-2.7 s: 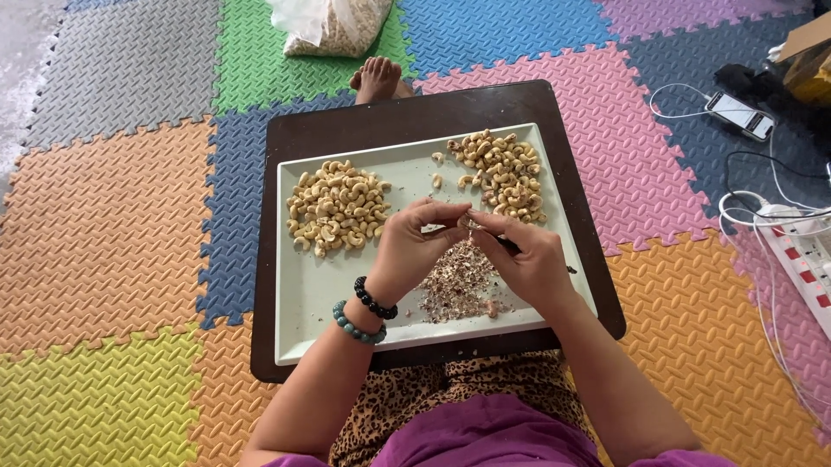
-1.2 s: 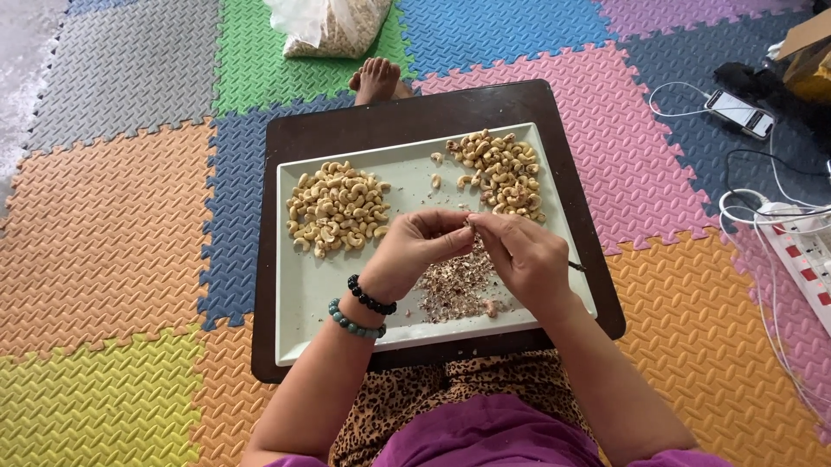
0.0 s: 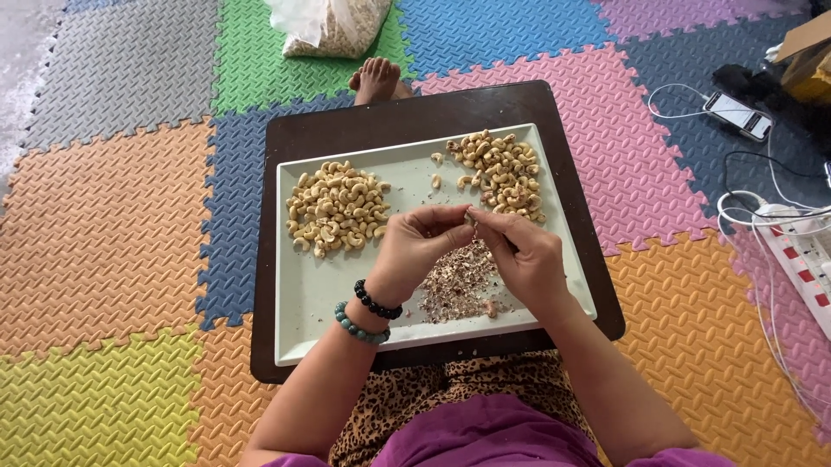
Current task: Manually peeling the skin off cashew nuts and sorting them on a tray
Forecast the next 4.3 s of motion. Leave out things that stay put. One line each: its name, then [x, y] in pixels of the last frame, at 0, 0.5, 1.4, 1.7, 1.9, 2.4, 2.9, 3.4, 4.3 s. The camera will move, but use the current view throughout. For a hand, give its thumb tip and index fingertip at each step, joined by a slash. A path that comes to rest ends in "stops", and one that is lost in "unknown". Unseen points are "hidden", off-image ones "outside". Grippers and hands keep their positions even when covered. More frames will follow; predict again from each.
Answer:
left hand: [472, 232]/[466, 212] [473, 232]/[465, 212] [473, 228]/[465, 206] [476, 228]/[465, 209] [473, 230]/[465, 210] [471, 230]/[465, 212] [472, 227]/[466, 208] [471, 230]/[463, 210] [455, 225]/[455, 216]

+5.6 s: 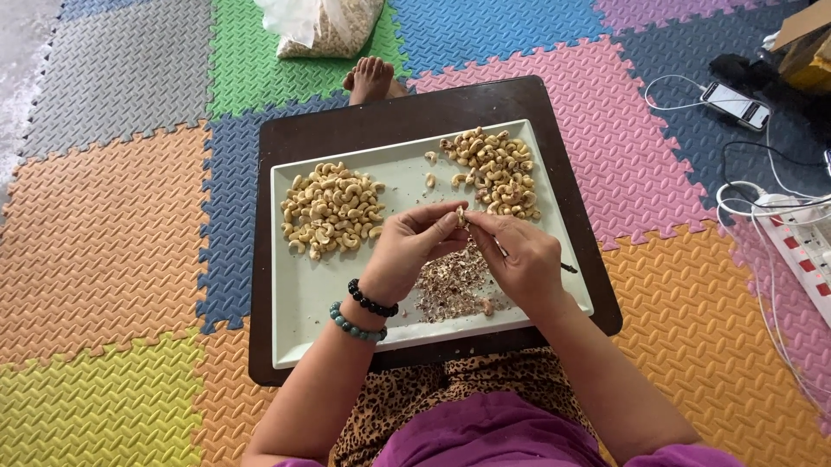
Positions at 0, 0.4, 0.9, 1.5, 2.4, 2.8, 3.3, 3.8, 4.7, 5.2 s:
small black-handled peeling knife: [512, 244] [507, 241] [516, 244] [516, 239] [549, 231] [523, 238] [513, 239] stops
cashew nut: [430, 180] [430, 180] [430, 180] [430, 180] [434, 173] [471, 208] stops
left hand: [452, 216]/[458, 206] [453, 216]/[458, 201] [453, 217]/[461, 207] [451, 213]/[467, 212] [433, 184]/[439, 175] [465, 216]/[466, 199] [468, 226]/[463, 211] [471, 230]/[467, 215] [472, 228]/[465, 214] [464, 219]/[470, 200]
right hand: [471, 226]/[466, 218] [475, 228]/[470, 214] [475, 227]/[468, 218] [493, 221]/[485, 209] [525, 214]/[527, 195] [496, 219]/[493, 201] [485, 222]/[481, 205] [486, 218]/[482, 206] [486, 217]/[481, 207] [477, 222]/[475, 209]

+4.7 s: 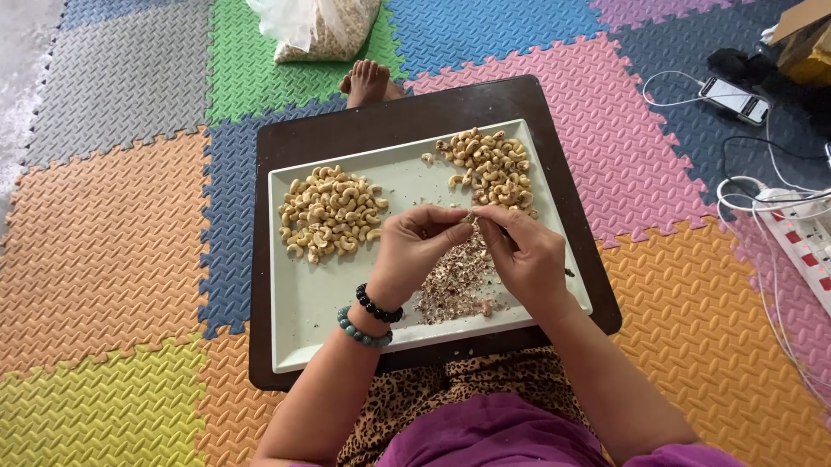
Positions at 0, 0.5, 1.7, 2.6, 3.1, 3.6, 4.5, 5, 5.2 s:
left hand: [469, 229]/[461, 216] [461, 221]/[467, 202] [472, 230]/[465, 206] [461, 219]/[464, 203] [458, 214]/[462, 195] [456, 214]/[460, 203] [460, 218]/[466, 206] [454, 215]/[456, 207] [456, 216]/[457, 207]

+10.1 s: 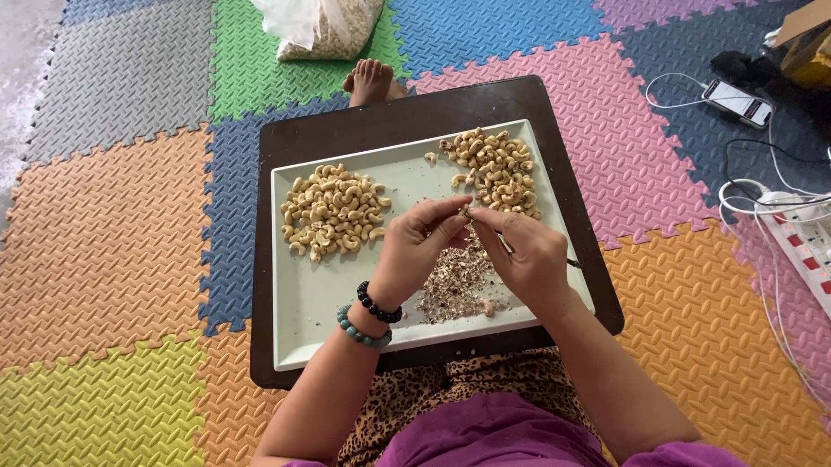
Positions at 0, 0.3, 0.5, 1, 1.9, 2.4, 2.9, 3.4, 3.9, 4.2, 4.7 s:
left hand: [456, 216]/[461, 196] [456, 217]/[466, 203] [457, 216]/[465, 196] [453, 215]/[462, 202] [460, 220]/[460, 201] [467, 225]/[457, 211] [466, 224]/[457, 217] [463, 219]/[457, 211] [462, 217]/[459, 211] [458, 213]/[459, 207] [455, 212]/[457, 201]
right hand: [474, 222]/[471, 211] [480, 222]/[471, 211] [488, 216]/[482, 203] [476, 222]/[469, 211] [486, 216]/[483, 209] [478, 226]/[474, 212] [478, 222]/[473, 212] [494, 218]/[487, 202] [483, 223]/[474, 210] [483, 220]/[474, 211] [485, 222]/[481, 204]

